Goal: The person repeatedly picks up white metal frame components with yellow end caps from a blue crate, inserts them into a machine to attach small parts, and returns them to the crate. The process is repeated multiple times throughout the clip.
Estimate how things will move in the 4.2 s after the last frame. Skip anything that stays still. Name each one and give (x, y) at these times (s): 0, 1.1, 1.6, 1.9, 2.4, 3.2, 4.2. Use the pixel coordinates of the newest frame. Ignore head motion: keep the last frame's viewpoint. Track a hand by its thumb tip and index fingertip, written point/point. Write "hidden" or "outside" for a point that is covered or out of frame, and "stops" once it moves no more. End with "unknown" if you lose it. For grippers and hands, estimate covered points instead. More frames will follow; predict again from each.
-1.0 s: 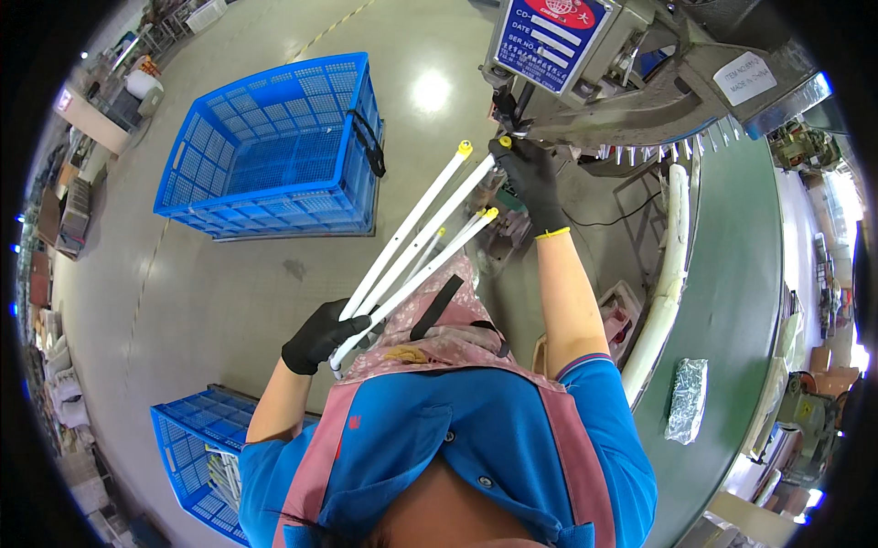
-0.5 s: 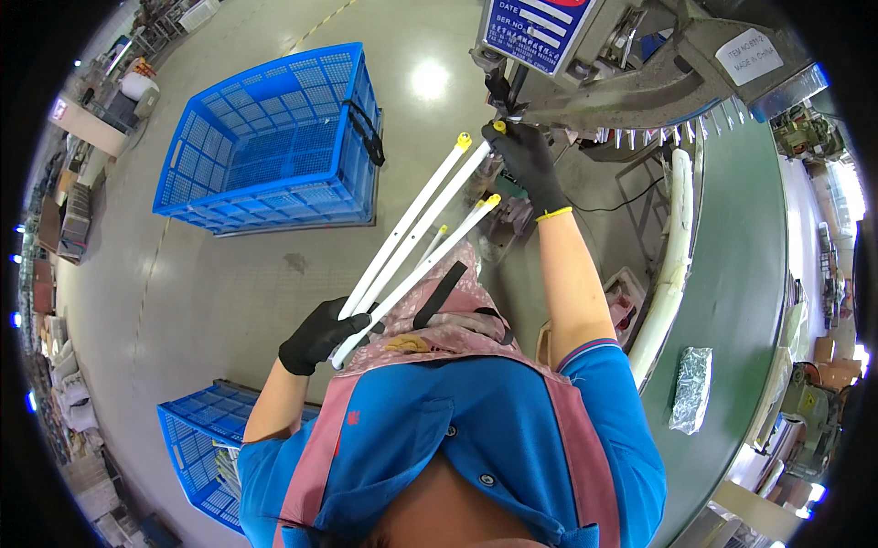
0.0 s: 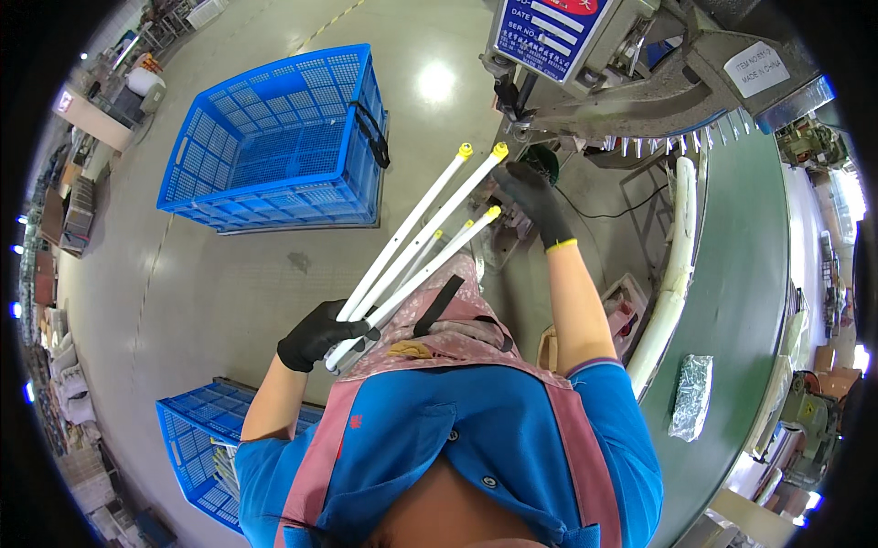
bunch of white U-shaped metal tubes with yellow end caps: (406, 255) (391, 233) (392, 252) (389, 250) (392, 256) (286, 330) outside
left hand: (367, 327)/(374, 318) (355, 317)/(360, 303) (354, 326)/(360, 314) (352, 321)/(358, 307) (358, 324)/(364, 308) (261, 301)/(266, 276) outside
right hand: (495, 176)/(496, 177) (502, 140)/(502, 137) (497, 145)/(500, 144) (491, 150)/(499, 150) (501, 210)/(498, 211) (442, 279)/(435, 277) (340, 523)/(333, 529)

